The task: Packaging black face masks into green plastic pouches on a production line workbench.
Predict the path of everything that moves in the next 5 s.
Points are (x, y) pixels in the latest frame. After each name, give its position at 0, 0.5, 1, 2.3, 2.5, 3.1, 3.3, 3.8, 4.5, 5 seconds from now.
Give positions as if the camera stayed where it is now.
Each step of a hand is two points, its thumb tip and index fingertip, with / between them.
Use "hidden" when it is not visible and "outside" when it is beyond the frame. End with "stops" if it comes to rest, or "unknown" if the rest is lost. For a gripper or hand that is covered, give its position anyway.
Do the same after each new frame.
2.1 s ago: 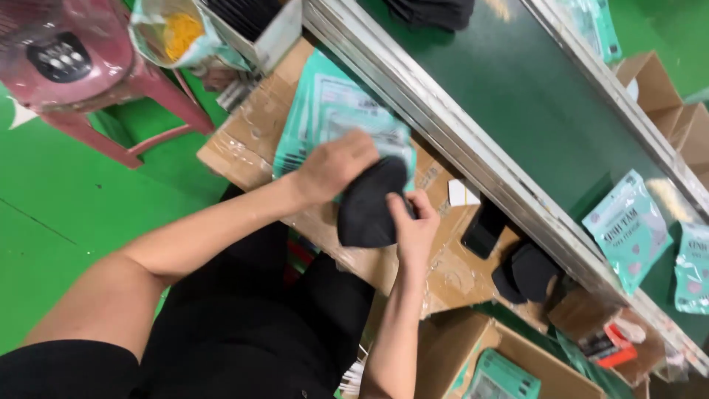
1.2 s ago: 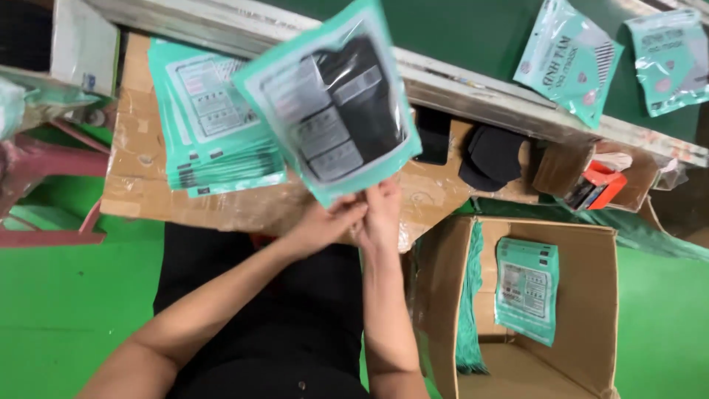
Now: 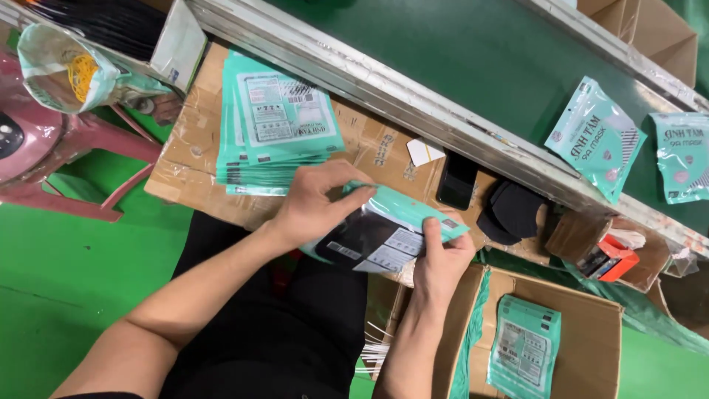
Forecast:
green mask pouch: (382, 231) (402, 220) (580, 105) stops
stack of black masks: hidden outside (419, 17) (391, 192) (390, 175) (330, 182) (367, 173) (376, 155) (388, 205) (355, 224)
green mask pouch: (286, 109) (286, 109) (286, 109) (286, 109) (271, 102) (321, 110) (359, 111) (337, 98) (404, 202) (384, 221)
left hand: (371, 192)/(372, 186) (385, 210)/(384, 182) (426, 26)/(438, 14) (338, 185)/(347, 163) (292, 146)/(293, 137) (313, 147)/(313, 140) (340, 186)/(341, 176) (352, 170)/(351, 161) (376, 176)/(376, 165) (371, 182)/(367, 176)
right hand: (430, 219)/(433, 218) (436, 218)/(445, 208) (456, 186)/(483, 165) (403, 206)/(408, 200) (404, 191)/(418, 177) (351, 170)/(365, 167) (380, 175)/(391, 168) (364, 205)/(370, 212) (454, 216)/(470, 206) (439, 208)/(438, 212)

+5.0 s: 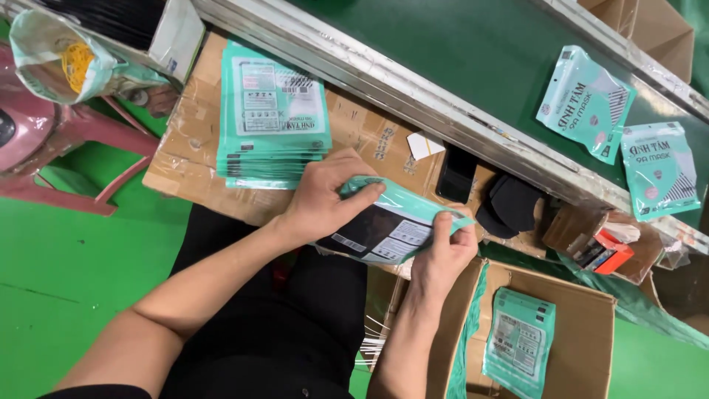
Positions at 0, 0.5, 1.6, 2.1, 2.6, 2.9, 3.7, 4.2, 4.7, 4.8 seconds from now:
stack of black masks: (363, 229) (529, 143) hidden hidden hidden hidden hidden hidden hidden hidden
green mask pouch: (388, 224) (552, 146) (625, 147) stops
stack of black masks: hidden outside (391, 208) (389, 203) (350, 170) (328, 178) (394, 170) (428, 255) (440, 276) (376, 238)
green mask pouch: (277, 100) (277, 100) (277, 100) (277, 100) (274, 98) (289, 118) (361, 119) (484, 259) (522, 322) (438, 275)
left hand: (379, 188)/(375, 181) (362, 75)/outside (371, 231)/(385, 156) (371, 215)/(376, 161) (285, 143)/(287, 140) (305, 157)/(313, 145) (373, 184)/(361, 166) (425, 241)/(452, 222) unknown
right hand: (444, 212)/(443, 216) (537, 167)/(580, 179) (383, 226)/(443, 183) (386, 222)/(391, 201) (375, 163)/(381, 149) (348, 163)/(351, 164) (400, 211)/(401, 197) (428, 270)/(448, 253) (495, 295)/(491, 291) (480, 291)/(475, 287)

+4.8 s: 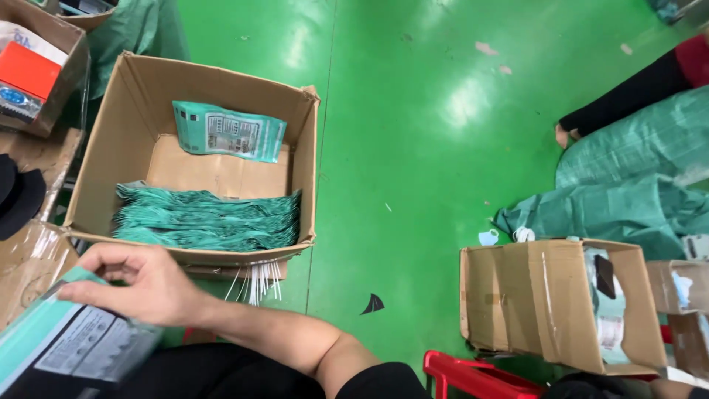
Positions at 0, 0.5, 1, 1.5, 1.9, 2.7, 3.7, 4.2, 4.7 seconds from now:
stack of black masks: (39, 382) (91, 385) hidden hidden hidden hidden hidden hidden hidden
green mask pouch: (67, 338) outside outside stops
left hand: (79, 354)/(73, 345) (57, 381)/(33, 375) outside outside outside outside outside outside outside
right hand: (78, 299)/(78, 298) (76, 337)/(74, 326) outside outside outside outside outside outside outside

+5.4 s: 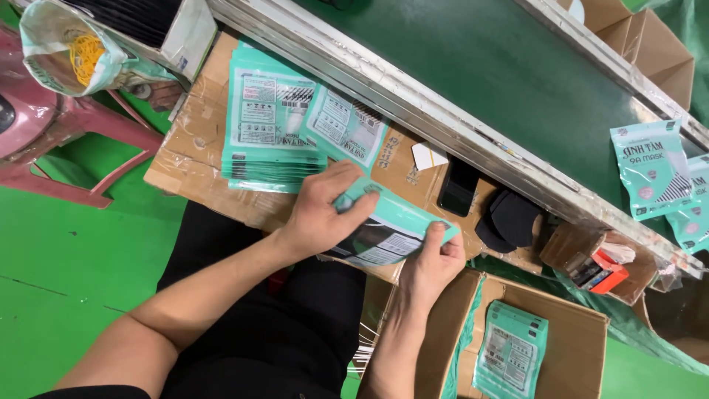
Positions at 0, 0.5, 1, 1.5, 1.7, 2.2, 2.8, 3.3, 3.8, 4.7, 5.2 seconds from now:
green mask pouch: (388, 225) (393, 224) (670, 174) stops
stack of black masks: hidden outside outside (418, 235) (391, 225) (420, 236) (432, 237) (383, 245) (411, 221) (386, 208) (363, 234)
green mask pouch: (345, 127) (345, 127) (345, 127) (345, 127) (345, 127) (351, 119) (389, 168) (399, 192) (404, 166) (414, 218) (387, 226)
left hand: (376, 198)/(370, 190) (391, 225)/(390, 206) outside (380, 247)/(411, 180) (367, 240)/(393, 175) (366, 182)/(379, 161) (362, 217)/(369, 211) (385, 211)/(390, 206) (392, 216)/(394, 198) (404, 209)/(404, 196) (380, 194)/(380, 186)
right hand: (438, 226)/(432, 232) (416, 230)/(420, 212) (459, 173)/(480, 153) (405, 236)/(435, 214) (377, 241)/(427, 208) (410, 245)/(407, 253) (444, 248)/(445, 239) (398, 241)/(406, 246) (418, 217)/(444, 210) (431, 233)/(446, 223) (446, 223)/(447, 222)

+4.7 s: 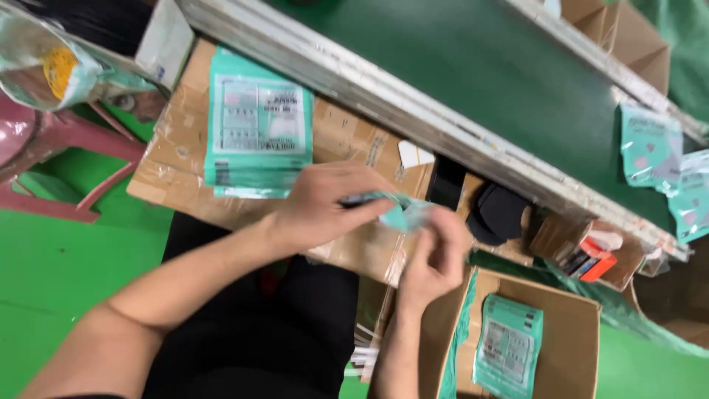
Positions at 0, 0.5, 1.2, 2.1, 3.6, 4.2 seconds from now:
stack of black masks: (366, 202) (353, 231) hidden hidden hidden hidden
green mask pouch: (397, 211) (375, 222) (517, 89) (570, 130) stops
stack of black masks: hidden hidden outside (376, 209) (384, 210) (321, 173)
left hand: (388, 202)/(387, 190) (363, 189)/(363, 181) (319, 9)/outside (357, 239)/(371, 164) (351, 221)/(359, 172) (281, 159)/(281, 143)
right hand: (419, 226)/(433, 214) (433, 215)/(434, 214) (498, 131)/(535, 128) (369, 226)/(418, 198) (389, 223)/(392, 210) (343, 171)/(349, 161)

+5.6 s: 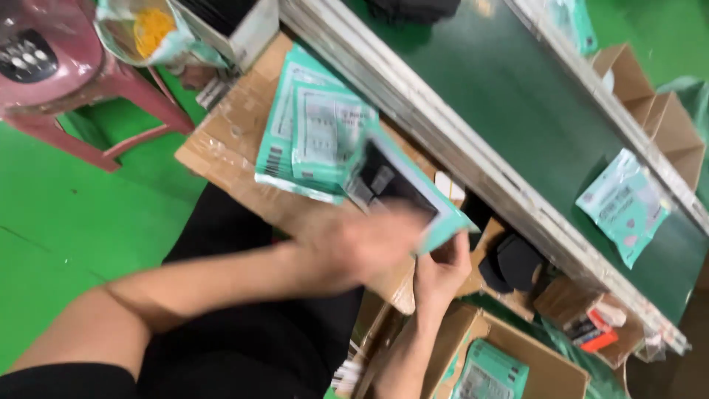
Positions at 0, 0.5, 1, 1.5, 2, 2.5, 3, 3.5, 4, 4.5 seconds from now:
stack of black masks: (393, 186) (389, 245) (387, 257) (427, 241) hidden hidden hidden hidden hidden hidden
green mask pouch: (404, 191) (415, 242) (415, 248) (472, 239) (612, 193) stops
stack of black masks: hidden hidden hidden (474, 17) (483, 71) (421, 235) (495, 294) (439, 244) (442, 240) (380, 193)
green mask pouch: (330, 133) (330, 133) (330, 133) (330, 133) (330, 133) (330, 133) (330, 133) (330, 133) (330, 133) (353, 128)
single black mask: hidden hidden hidden hidden hidden (425, 187) (431, 209) hidden hidden hidden
left hand: (396, 262)/(403, 252) (411, 200)/(405, 190) (414, 216)/(404, 213) (452, 216)/(456, 182) (490, 109)/(506, 100) (393, 256)/(432, 194) (412, 227)/(422, 218) (407, 264)/(442, 202) (385, 202)/(395, 194) (362, 167)/(369, 159)
right hand: (421, 228)/(434, 218) (484, 246)/(482, 246) (468, 248)/(462, 244) (486, 240)/(503, 245) (512, 226)/(575, 216) (404, 255)/(459, 219) (483, 297)/(506, 290) (416, 252)/(477, 240) (446, 252)/(457, 244) (398, 189)/(404, 176)

